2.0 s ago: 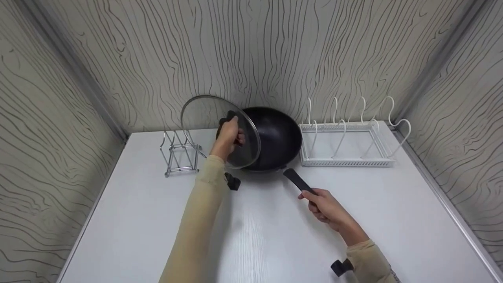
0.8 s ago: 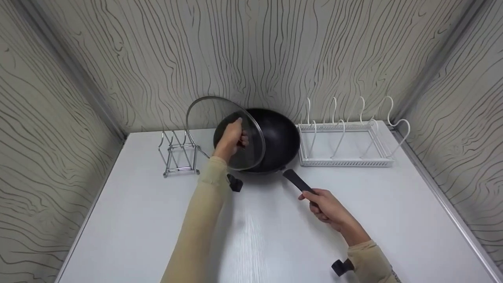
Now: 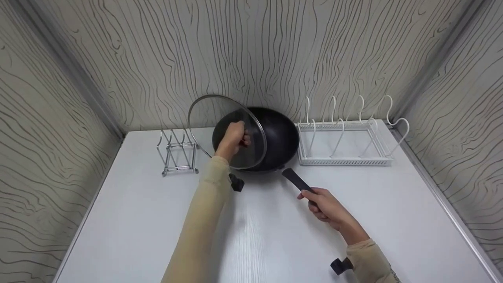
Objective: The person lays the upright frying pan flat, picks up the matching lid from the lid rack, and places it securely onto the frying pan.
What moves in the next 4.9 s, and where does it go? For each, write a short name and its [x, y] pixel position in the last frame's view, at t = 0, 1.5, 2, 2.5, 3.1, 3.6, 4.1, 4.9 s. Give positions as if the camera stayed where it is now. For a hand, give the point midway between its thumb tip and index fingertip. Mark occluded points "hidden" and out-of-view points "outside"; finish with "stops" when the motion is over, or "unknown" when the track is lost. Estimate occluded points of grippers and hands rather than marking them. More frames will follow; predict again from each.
round glass lid with black handle: [227, 132] [232, 132] [234, 133] [234, 133] [235, 132] [236, 131] stops

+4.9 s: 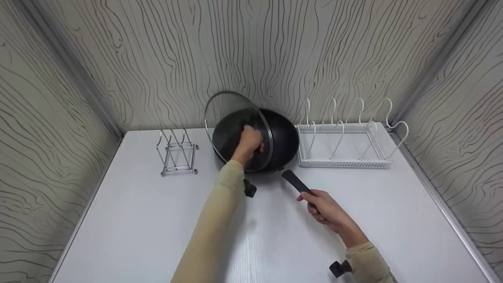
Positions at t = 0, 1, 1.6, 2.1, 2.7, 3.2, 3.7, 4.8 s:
round glass lid with black handle: [239, 131] [243, 134] [244, 135] [244, 135] [248, 136] [250, 137] stops
left hand: [257, 135] [263, 137] [261, 136] [266, 139] [260, 139] stops

